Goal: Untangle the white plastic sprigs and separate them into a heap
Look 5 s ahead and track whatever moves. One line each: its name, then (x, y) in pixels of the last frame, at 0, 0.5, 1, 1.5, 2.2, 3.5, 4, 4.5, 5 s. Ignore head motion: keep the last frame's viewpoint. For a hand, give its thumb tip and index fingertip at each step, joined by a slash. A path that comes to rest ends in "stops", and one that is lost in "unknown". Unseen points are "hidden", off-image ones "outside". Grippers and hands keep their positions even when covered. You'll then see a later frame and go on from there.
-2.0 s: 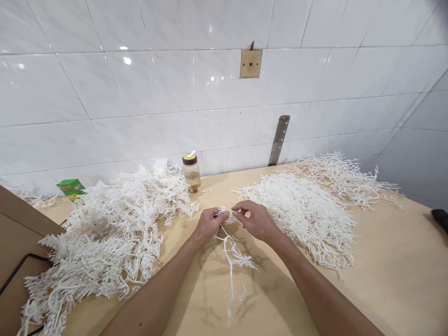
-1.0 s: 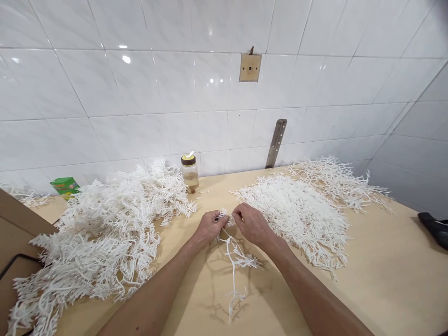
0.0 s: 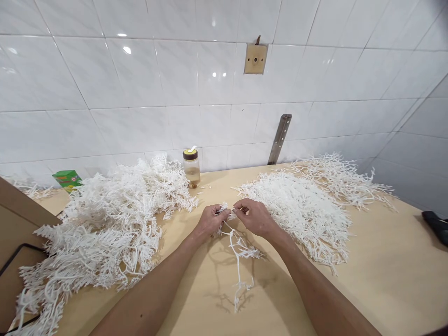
right hand: (237, 210)/(235, 213) (237, 210)/(236, 213) (245, 203)/(242, 203) (235, 212)/(234, 214) (261, 202)/(258, 202) (245, 209)/(243, 213) (234, 212)/(232, 217) (233, 216)/(236, 227) (233, 212)/(230, 210)

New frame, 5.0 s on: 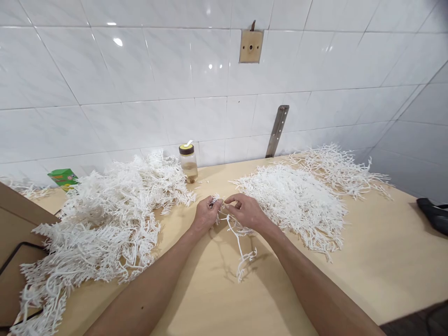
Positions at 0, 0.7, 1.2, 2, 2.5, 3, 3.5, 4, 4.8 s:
white branching plastic sprig: (234, 231) (212, 239) (234, 239) (232, 234) (238, 232) (231, 227) (223, 226) (224, 231) (223, 232)
left hand: (222, 200)/(218, 209) (219, 197)/(215, 206) (229, 208)/(224, 202) (218, 201)/(215, 193) (228, 206)/(229, 212) (224, 195)/(224, 200) (222, 194)/(217, 203) (231, 203)/(225, 206) (231, 201)/(223, 211)
right hand: (230, 206)/(227, 204) (224, 212)/(222, 217) (248, 190)/(249, 190) (238, 199)/(241, 198) (235, 195)/(240, 197) (230, 196)/(233, 199) (223, 207)/(229, 207) (228, 201)/(229, 205) (232, 203)/(231, 204)

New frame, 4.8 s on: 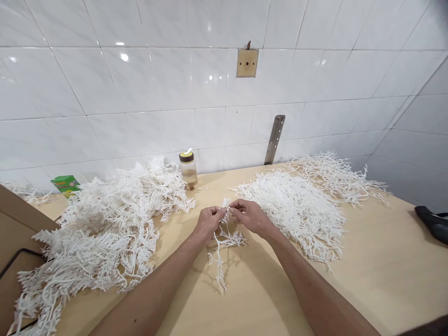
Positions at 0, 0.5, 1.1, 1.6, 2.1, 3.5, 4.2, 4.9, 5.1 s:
right hand: (231, 210)/(230, 212) (234, 210)/(233, 214) (244, 204)/(241, 206) (231, 210)/(230, 215) (248, 204)/(245, 207) (230, 215)/(233, 225) (244, 206)/(240, 206) (228, 216)/(230, 227) (237, 213)/(236, 219)

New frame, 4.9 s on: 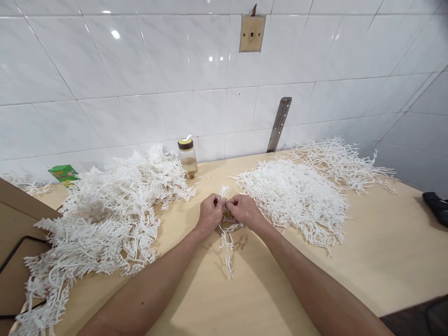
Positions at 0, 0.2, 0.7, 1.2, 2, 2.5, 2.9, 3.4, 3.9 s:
white branching plastic sprig: (225, 231) (227, 226) (225, 226) (224, 225) (225, 226) (226, 221) (223, 224) (224, 224) (222, 220)
left hand: (225, 198)/(222, 204) (226, 195)/(222, 203) (227, 194)/(222, 203) (226, 193)/(223, 201) (224, 195)/(220, 204) (223, 191)/(220, 202) (223, 192)/(219, 202) (222, 192)/(219, 202) (221, 189)/(218, 198)
right hand: (228, 204)/(230, 214) (237, 201)/(236, 206) (251, 193)/(246, 192) (226, 202)/(227, 208) (226, 205)/(228, 213) (249, 192)/(247, 192) (225, 202)/(225, 207) (225, 206)/(225, 210) (238, 193)/(240, 197)

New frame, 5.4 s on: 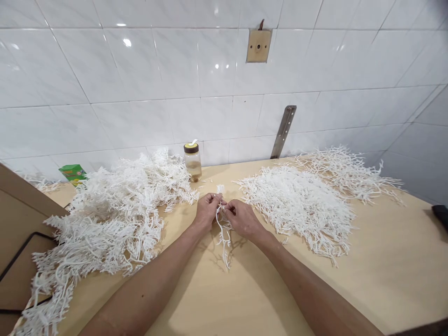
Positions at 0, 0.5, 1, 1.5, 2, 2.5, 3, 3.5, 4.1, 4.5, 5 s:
white branching plastic sprig: (223, 225) (227, 229) (232, 233) (236, 231) (233, 232) (230, 240) (228, 239) (226, 241) (224, 240) stops
left hand: (223, 193)/(221, 201) (231, 199)/(227, 205) (238, 206)/(237, 211) (238, 207)/(238, 207) (232, 205)/(233, 198) (231, 207)/(233, 205) (232, 201)/(232, 200) (233, 206)/(235, 201) (230, 209)/(234, 201) (233, 199)/(233, 203) (231, 201)/(230, 204)
right hand: (227, 210)/(227, 216) (255, 193)/(256, 194) (243, 193)/(242, 196) (245, 195)/(247, 192) (241, 197)/(245, 195) (235, 199)/(237, 198) (237, 196)/(238, 200) (237, 196)/(238, 200) (236, 196)/(237, 200) (236, 196)/(238, 200) (234, 199)/(235, 202)

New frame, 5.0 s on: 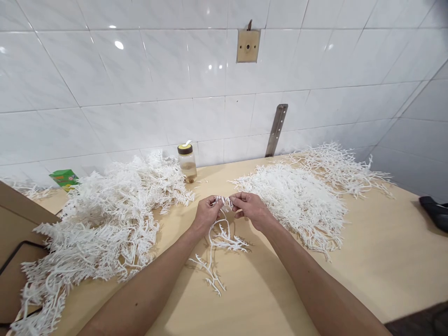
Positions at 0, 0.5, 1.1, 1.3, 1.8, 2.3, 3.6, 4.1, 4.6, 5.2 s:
white branching plastic sprig: (218, 239) (218, 242) (217, 243) (218, 243) (220, 250) (220, 244) (224, 247) (225, 252) (221, 242) (221, 245)
left hand: (225, 201)/(225, 204) (227, 203)/(224, 208) (224, 203)/(225, 204) (224, 205)/(225, 205) (228, 207)/(225, 215) (225, 202)/(222, 209) (226, 206)/(228, 209) (228, 208)/(227, 214) (223, 204)/(225, 206) (224, 205)/(226, 207)
right hand: (229, 199)/(230, 202) (231, 204)/(229, 203) (233, 204)/(231, 205) (235, 203)/(232, 205) (251, 196)/(249, 198) (232, 201)/(230, 202) (233, 202)/(230, 206) (249, 196)/(246, 198) (234, 198)/(234, 201) (232, 203)/(230, 208)

